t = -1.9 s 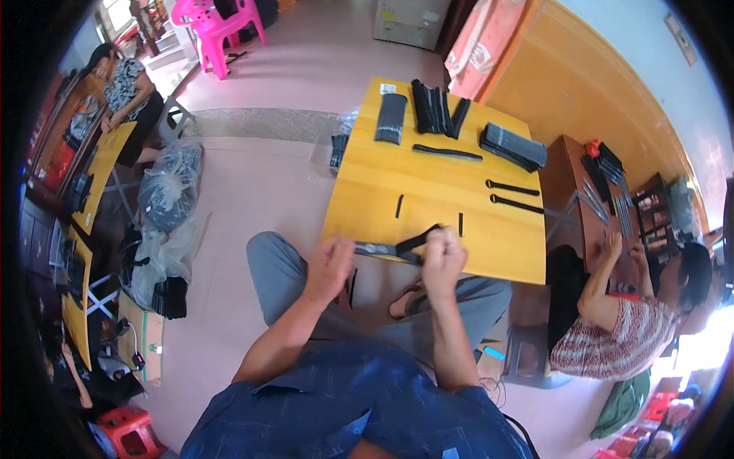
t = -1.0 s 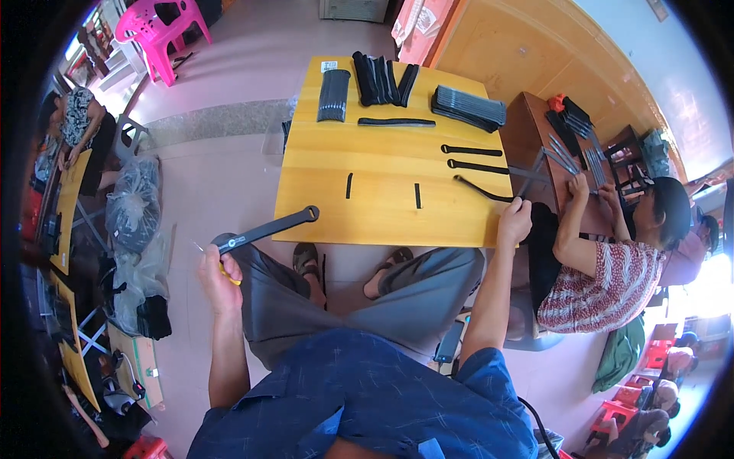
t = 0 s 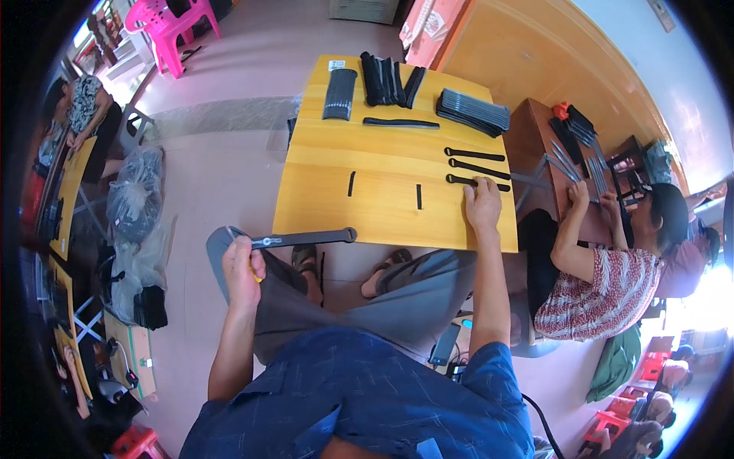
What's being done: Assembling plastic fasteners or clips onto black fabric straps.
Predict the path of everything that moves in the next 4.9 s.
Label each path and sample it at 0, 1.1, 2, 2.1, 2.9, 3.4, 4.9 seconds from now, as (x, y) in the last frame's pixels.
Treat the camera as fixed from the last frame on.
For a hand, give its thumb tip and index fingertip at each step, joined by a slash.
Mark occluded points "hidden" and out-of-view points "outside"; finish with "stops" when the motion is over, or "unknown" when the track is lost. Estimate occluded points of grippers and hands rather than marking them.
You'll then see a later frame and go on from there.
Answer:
stack of dark straps with white logo: (300, 239) (345, 225) (348, 223) (348, 223) (351, 226) (353, 229) (361, 224)
yellow-handled awl: (252, 270) (307, 227) (318, 227) (318, 228) (312, 225) (312, 230) (308, 232)
left hand: (242, 235)/(250, 253) (308, 235)/(308, 220) (319, 239)/(325, 230) (320, 238)/(326, 230) (316, 235)/(314, 217) (315, 232)/(313, 227) (304, 242)/(310, 226)
right hand: (467, 187)/(477, 178) (342, 228)/(341, 219) (344, 228)/(344, 219) (344, 229)/(344, 220) (343, 231)/(346, 226) (346, 233)/(347, 228) (356, 228)/(357, 221)

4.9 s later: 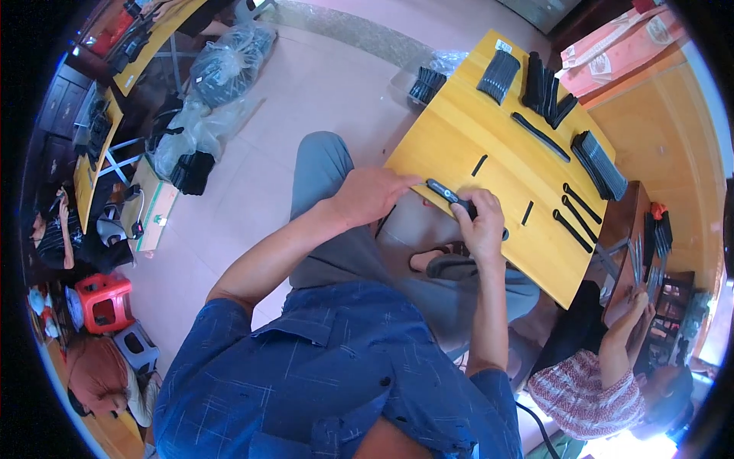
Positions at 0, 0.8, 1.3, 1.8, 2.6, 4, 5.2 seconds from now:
stack of dark straps with white logo: (464, 207) (462, 206) (463, 206) (460, 206) (462, 205) (431, 249) (424, 262)
yellow-handled awl: (412, 186) (416, 188) (419, 185) (425, 182) (427, 175) (423, 202) (433, 208)
left hand: (403, 192)/(416, 180) (414, 192)/(413, 189) (417, 193)/(414, 189) (423, 183)/(415, 182) (419, 172)/(412, 170) (429, 211)/(420, 209) (437, 216)/(417, 226)
right hand: (458, 208)/(463, 202) (445, 193)/(447, 192) (446, 192)/(448, 191) (440, 194)/(446, 194) (441, 186)/(446, 186) (430, 219)/(435, 214) (420, 227)/(437, 236)

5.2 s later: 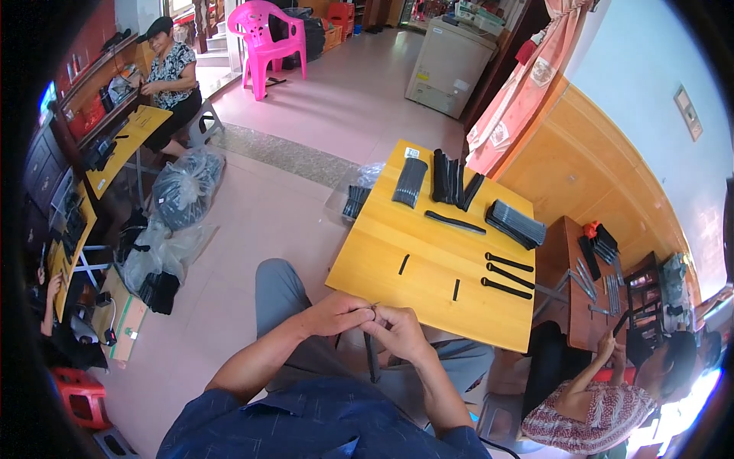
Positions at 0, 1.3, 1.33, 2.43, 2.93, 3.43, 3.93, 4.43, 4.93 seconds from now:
stack of dark straps with white logo: (372, 350) (308, 277) (309, 278) (380, 302) (376, 292) stops
yellow-handled awl: (368, 306) (264, 300) (265, 301) (338, 279) (334, 285) (348, 291) stops
left hand: (372, 312)/(359, 323) (255, 271)/(263, 286) (257, 271)/(265, 286) (345, 280)/(345, 296) (332, 288)/(332, 286) (344, 299)/(347, 293) (348, 300)/(354, 293) (348, 299)/(351, 297) (346, 297)/(348, 290)
right hand: (362, 324)/(378, 328) (522, 317)/(523, 325) (521, 319)/(524, 326) (384, 308)/(388, 287) (371, 292)/(370, 285) (371, 293)/(371, 288) (371, 292)/(371, 289) (370, 294)/(370, 290) (369, 298)/(369, 295)

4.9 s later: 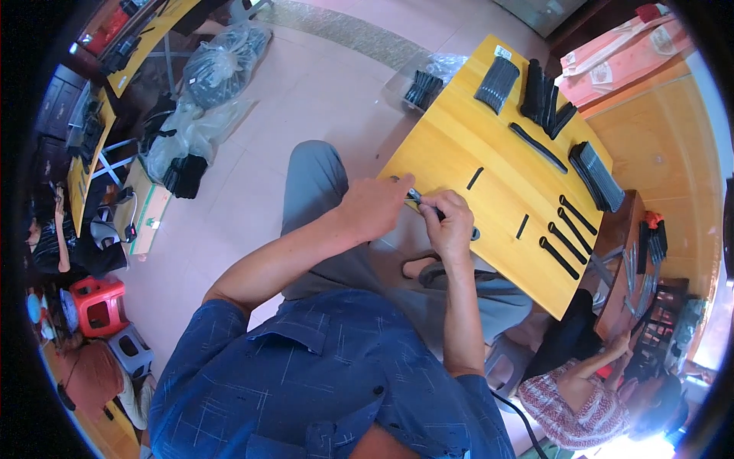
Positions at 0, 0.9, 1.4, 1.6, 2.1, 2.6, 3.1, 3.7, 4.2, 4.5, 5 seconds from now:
stack of dark straps with white logo: (432, 209) (427, 206) (429, 206) (429, 206) (432, 206) (433, 203) (434, 204) (407, 187) (401, 228) (406, 242) (412, 272)
black strap with buckle: hidden hidden hidden hidden hidden hidden hidden hidden hidden (410, 226) (412, 254)
yellow-handled awl: (405, 193) (396, 191) (392, 185) (391, 188) (392, 183) (391, 177) (396, 180) (386, 179) (396, 199) (388, 200) (402, 212)
left hand: (399, 201)/(403, 192) (388, 204)/(394, 177) (388, 191)/(398, 177) (386, 191)/(391, 178) (384, 185)/(391, 181) (386, 180)/(397, 177) (389, 182)/(398, 181) (392, 191)/(385, 190) (403, 211)/(390, 223) (399, 210)/(392, 225) (408, 226)/(402, 232)
right hand: (425, 206)/(426, 203) (423, 209)/(424, 204) (424, 207)/(426, 205) (424, 209)/(426, 205) (428, 208)/(429, 205) (430, 206)/(431, 202) (407, 186)/(411, 185) (413, 182)/(417, 181) (403, 212)/(405, 212) (412, 210)/(408, 212) (405, 235)/(418, 236)

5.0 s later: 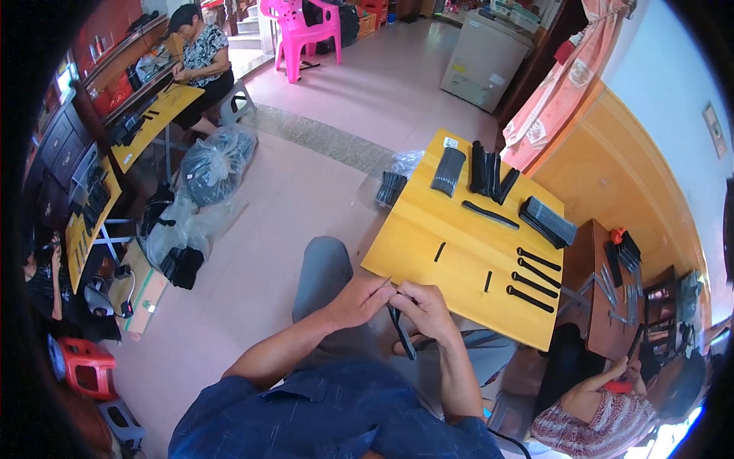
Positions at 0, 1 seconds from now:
stack of dark straps with white logo: (400, 329) (442, 284)
black strap with buckle: (398, 316) (524, 310)
yellow-handled awl: (385, 283) (376, 258)
left hand: (391, 292)/(387, 300) (390, 259)/(387, 275)
right hand: (390, 301)/(400, 301) (570, 313)/(558, 319)

